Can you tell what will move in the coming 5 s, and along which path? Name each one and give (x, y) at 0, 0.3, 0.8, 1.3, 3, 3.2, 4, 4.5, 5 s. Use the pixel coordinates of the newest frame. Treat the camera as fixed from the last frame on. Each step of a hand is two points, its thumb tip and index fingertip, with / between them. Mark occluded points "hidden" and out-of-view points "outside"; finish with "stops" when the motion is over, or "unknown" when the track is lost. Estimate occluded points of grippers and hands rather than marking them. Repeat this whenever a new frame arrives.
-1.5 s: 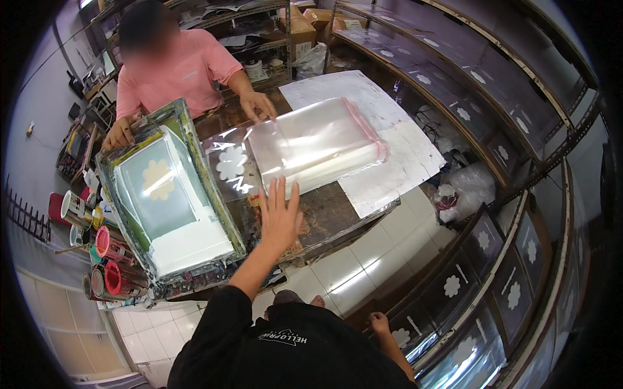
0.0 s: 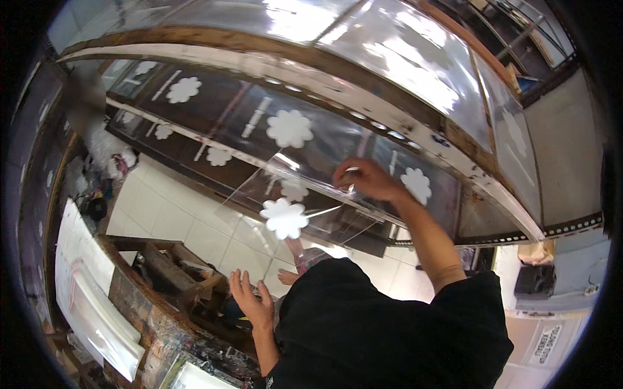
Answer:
clear plastic bag with white flower print: (290, 214) (381, 178) (420, 136) (419, 127) (426, 136) hidden hidden hidden hidden
clear plastic bag with white flower print: hidden hidden hidden hidden hidden hidden hidden (139, 366) (129, 316)
left hand: (260, 283)/(246, 272) (283, 288)/(275, 281) (323, 296)/(318, 293) (315, 305)/(311, 303) (299, 294)/(293, 291) (262, 291)/(252, 286) (172, 305)/(164, 305) (132, 329)/(114, 337) (141, 275)/(126, 272)
right hand: (345, 179)/(337, 177) (446, 158)/(442, 152) (466, 152)/(464, 146) (464, 148)/(461, 141) (371, 125)/(366, 123) (266, 185)/(260, 187) (238, 225)/(233, 223) (211, 207)/(209, 207) (150, 231)/(147, 235)

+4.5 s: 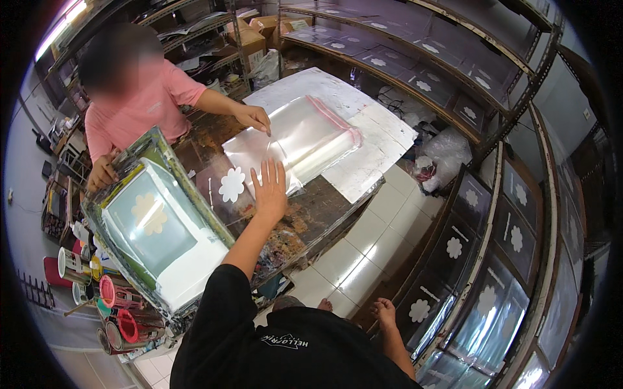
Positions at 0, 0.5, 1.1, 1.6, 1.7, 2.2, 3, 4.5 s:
clear plastic bag with white flower print: (240, 181) (305, 219) (365, 368) outside outside outside outside outside
left hand: (283, 193)/(278, 166) (344, 256)/(350, 237) (315, 386)/(344, 380) (302, 364)/(318, 358) (296, 357)/(311, 352) (279, 343)/(290, 337) (274, 338)/(284, 332) (275, 335)/(283, 327)
right hand: (377, 303)/(378, 299) (383, 281)/(378, 266) (381, 386)/(387, 378) outside outside outside outside outside

